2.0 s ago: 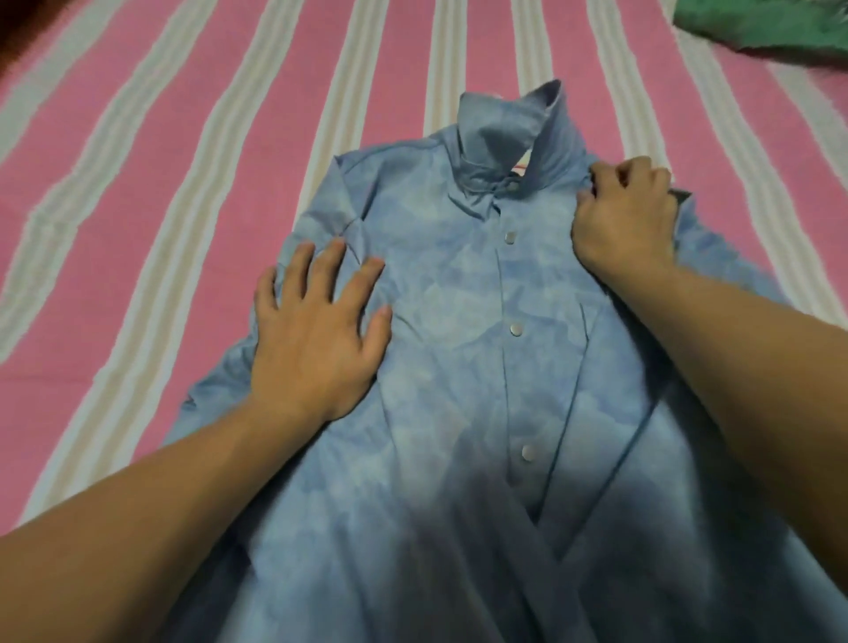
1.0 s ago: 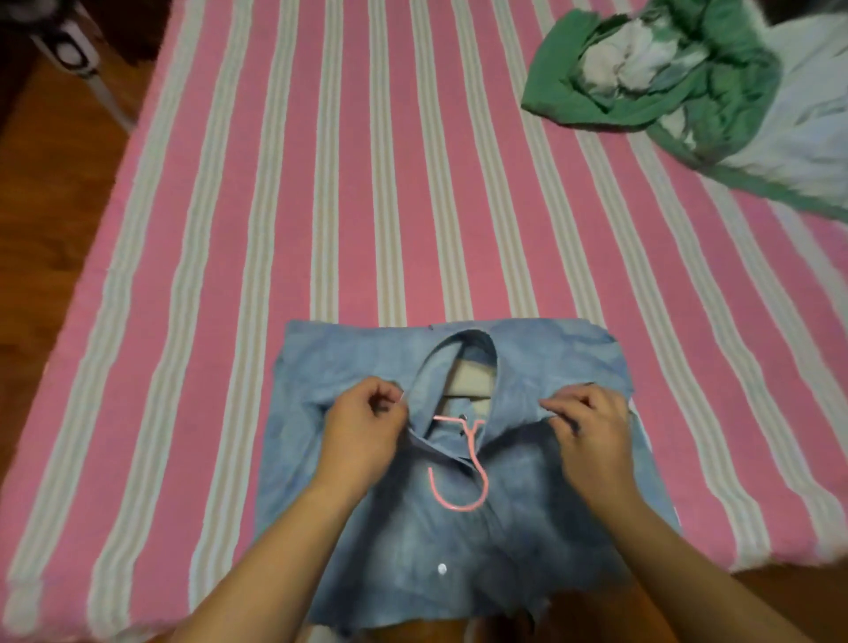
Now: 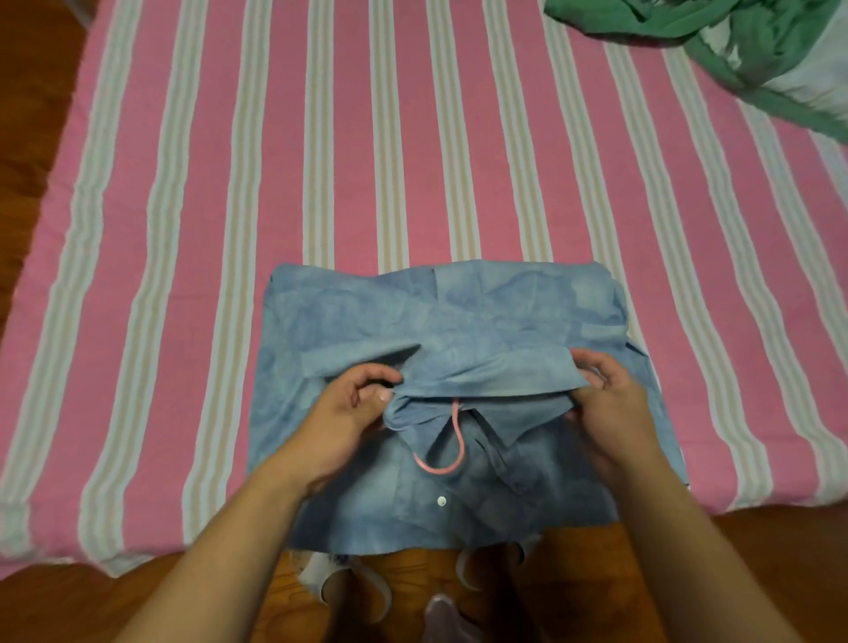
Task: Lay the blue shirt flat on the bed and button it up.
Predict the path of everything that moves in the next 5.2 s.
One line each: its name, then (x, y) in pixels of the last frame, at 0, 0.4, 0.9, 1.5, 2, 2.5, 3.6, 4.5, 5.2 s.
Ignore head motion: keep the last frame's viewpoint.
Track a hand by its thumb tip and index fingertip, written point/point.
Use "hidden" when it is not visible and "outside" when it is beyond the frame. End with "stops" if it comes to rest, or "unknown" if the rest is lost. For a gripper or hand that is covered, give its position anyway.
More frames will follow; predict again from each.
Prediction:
blue tie-dye shirt: (450, 391) (451, 397) (455, 395) (457, 403) (455, 400) (466, 394) (575, 577) hidden hidden
salmon-pink hanger: (456, 418) (442, 411) (441, 431) (428, 395) (426, 404) (415, 416) hidden hidden hidden
left hand: (398, 391)/(401, 384) (397, 385)/(404, 400) (376, 367)/(397, 379) (370, 388)/(363, 357) (347, 404)/(359, 396) (330, 395)/(343, 360) unknown
right hand: (557, 374)/(560, 353) (519, 380)/(513, 360) (520, 382)/(499, 392) (526, 402)/(527, 387) (490, 406)/(490, 393) (430, 424)/(420, 386) unknown

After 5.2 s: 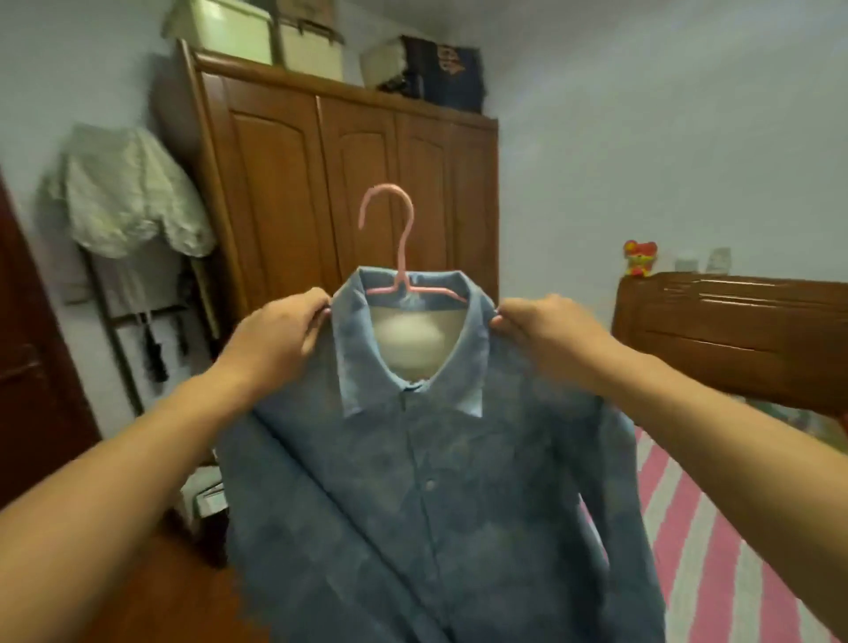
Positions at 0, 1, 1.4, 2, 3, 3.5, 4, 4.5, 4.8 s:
blue tie-dye shirt: (437, 497) outside outside hidden hidden hidden hidden hidden hidden
salmon-pink hanger: (401, 278) outside outside hidden hidden hidden hidden hidden hidden
left hand: (331, 308)/(328, 314) outside outside unknown
right hand: (493, 310)/(511, 315) outside outside unknown

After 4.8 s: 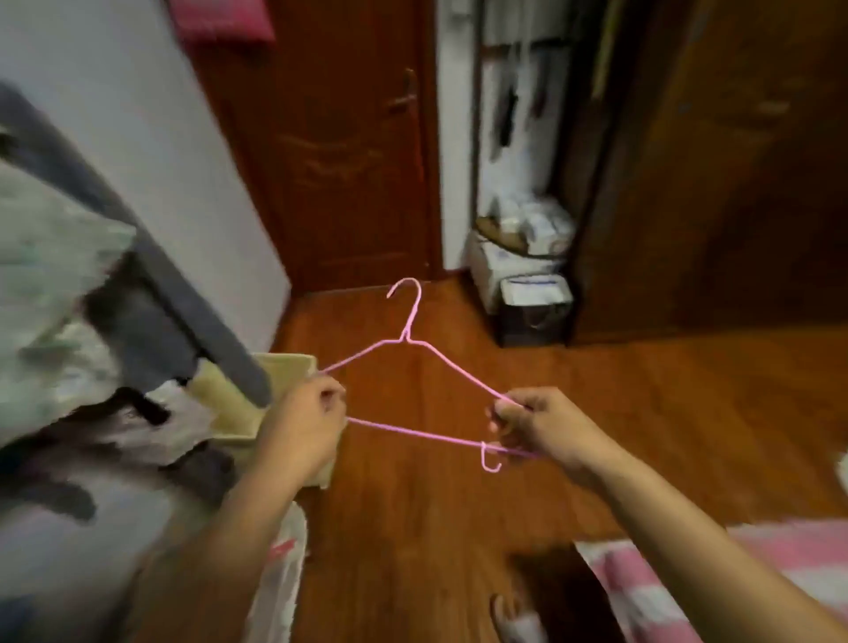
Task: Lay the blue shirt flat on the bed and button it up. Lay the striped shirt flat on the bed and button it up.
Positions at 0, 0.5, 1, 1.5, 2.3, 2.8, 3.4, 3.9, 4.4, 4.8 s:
bright pink wire hanger: (408, 378) outside hidden hidden hidden hidden hidden hidden hidden hidden
left hand: (338, 395)/(348, 401) outside unknown

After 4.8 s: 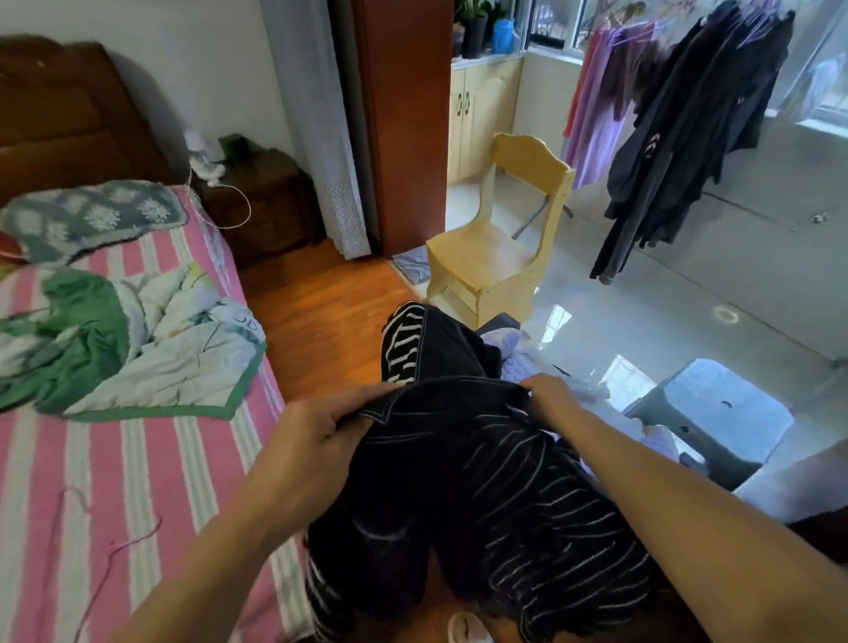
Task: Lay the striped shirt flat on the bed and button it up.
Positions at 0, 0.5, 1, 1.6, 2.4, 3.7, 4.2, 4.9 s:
black shirt with white stripes: (464, 491) (224, 345) outside hidden outside outside outside outside
left hand: (363, 414)/(409, 389) outside unknown
right hand: (519, 391)/(511, 393) outside/(197, 9) unknown

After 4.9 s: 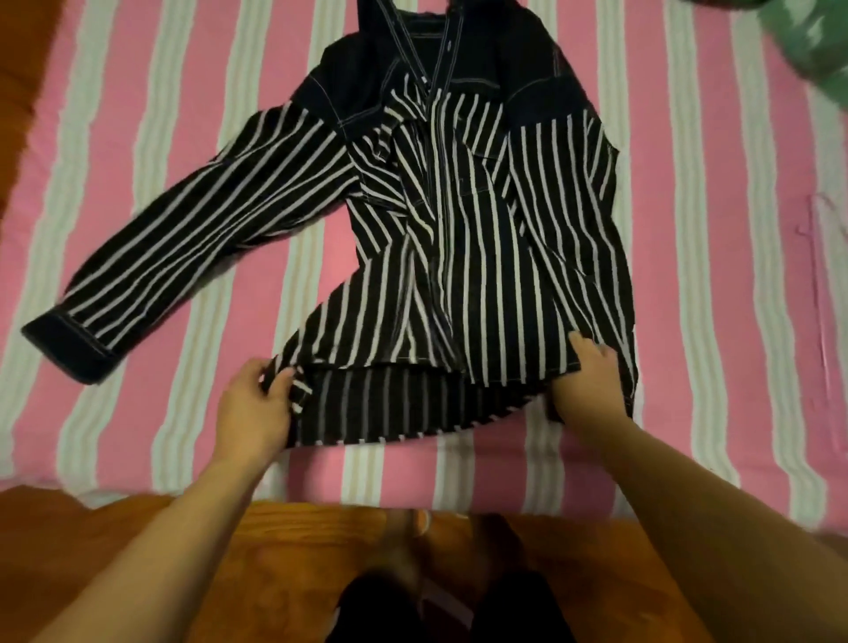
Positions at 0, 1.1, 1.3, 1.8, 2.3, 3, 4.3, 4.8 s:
bright pink wire hanger: (831, 318) (831, 318) (831, 318) (831, 318) (831, 318) (831, 318) (794, 180) (539, 214)
black shirt with white stripes: (450, 239) (457, 284) (452, 287) (457, 281) (442, 302) (495, 274) (451, 287) (451, 287)
left hand: (285, 367)/(286, 370) (285, 478)/(293, 458) (274, 471)/(279, 417) (397, 387)/(413, 377) (389, 443)/(404, 424) (639, 356)/(648, 289) (623, 317)/(620, 280) (315, 296)/(308, 263)
right hand: (555, 370)/(558, 353) (695, 489)/(695, 453) (588, 445)/(595, 422) (573, 415)/(564, 404) (520, 408)/(509, 416) outside (766, 298)/(819, 280) (523, 294)/(584, 264)

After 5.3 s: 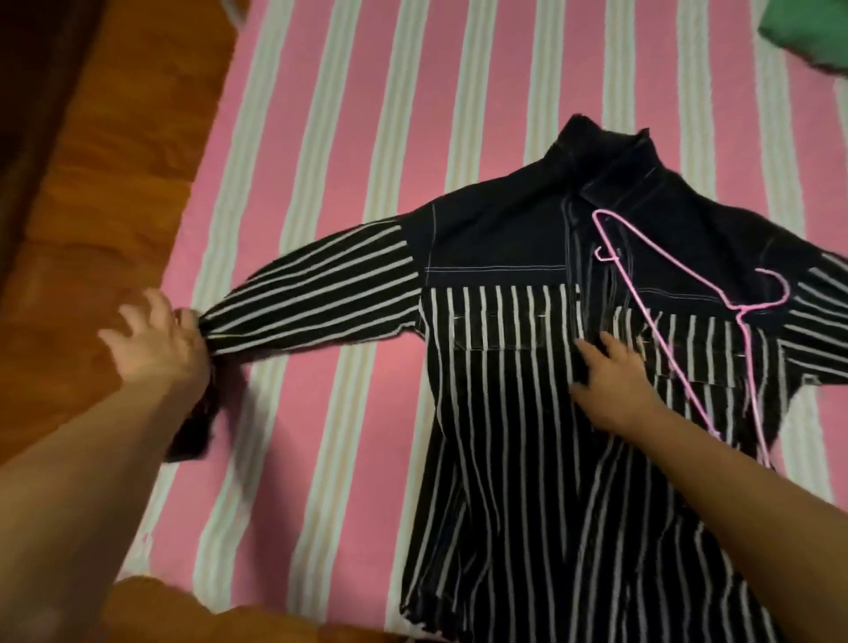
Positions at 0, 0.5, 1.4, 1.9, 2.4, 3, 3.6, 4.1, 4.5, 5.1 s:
bright pink wire hanger: (702, 331) (718, 320) (669, 194) (659, 162) (705, 147) (705, 147) (705, 147) (705, 147) (643, 100) (648, 78)
black shirt with white stripes: (596, 398) (600, 379) (614, 337) (588, 326) (579, 324) (599, 321) (628, 297) (595, 314) (586, 314) (596, 301)
left hand: (177, 341)/(169, 317) (582, 310)/(556, 274) (558, 221)/(535, 256) (503, 202)/(507, 184) (489, 223)/(506, 207) (484, 222)/(507, 201) (494, 195)/(497, 192) (508, 228)/(508, 188) (496, 236)/(490, 195) (498, 230)/(486, 195)
right hand: (573, 379)/(584, 335) (668, 377)/(746, 327) (612, 270)/(637, 181) (594, 241)/(606, 195) (578, 221)/(619, 183) (828, 203)/(820, 205) (847, 108)/(834, 121) (681, 187)/(661, 185) (640, 139)/(640, 142) (638, 126)/(634, 153)

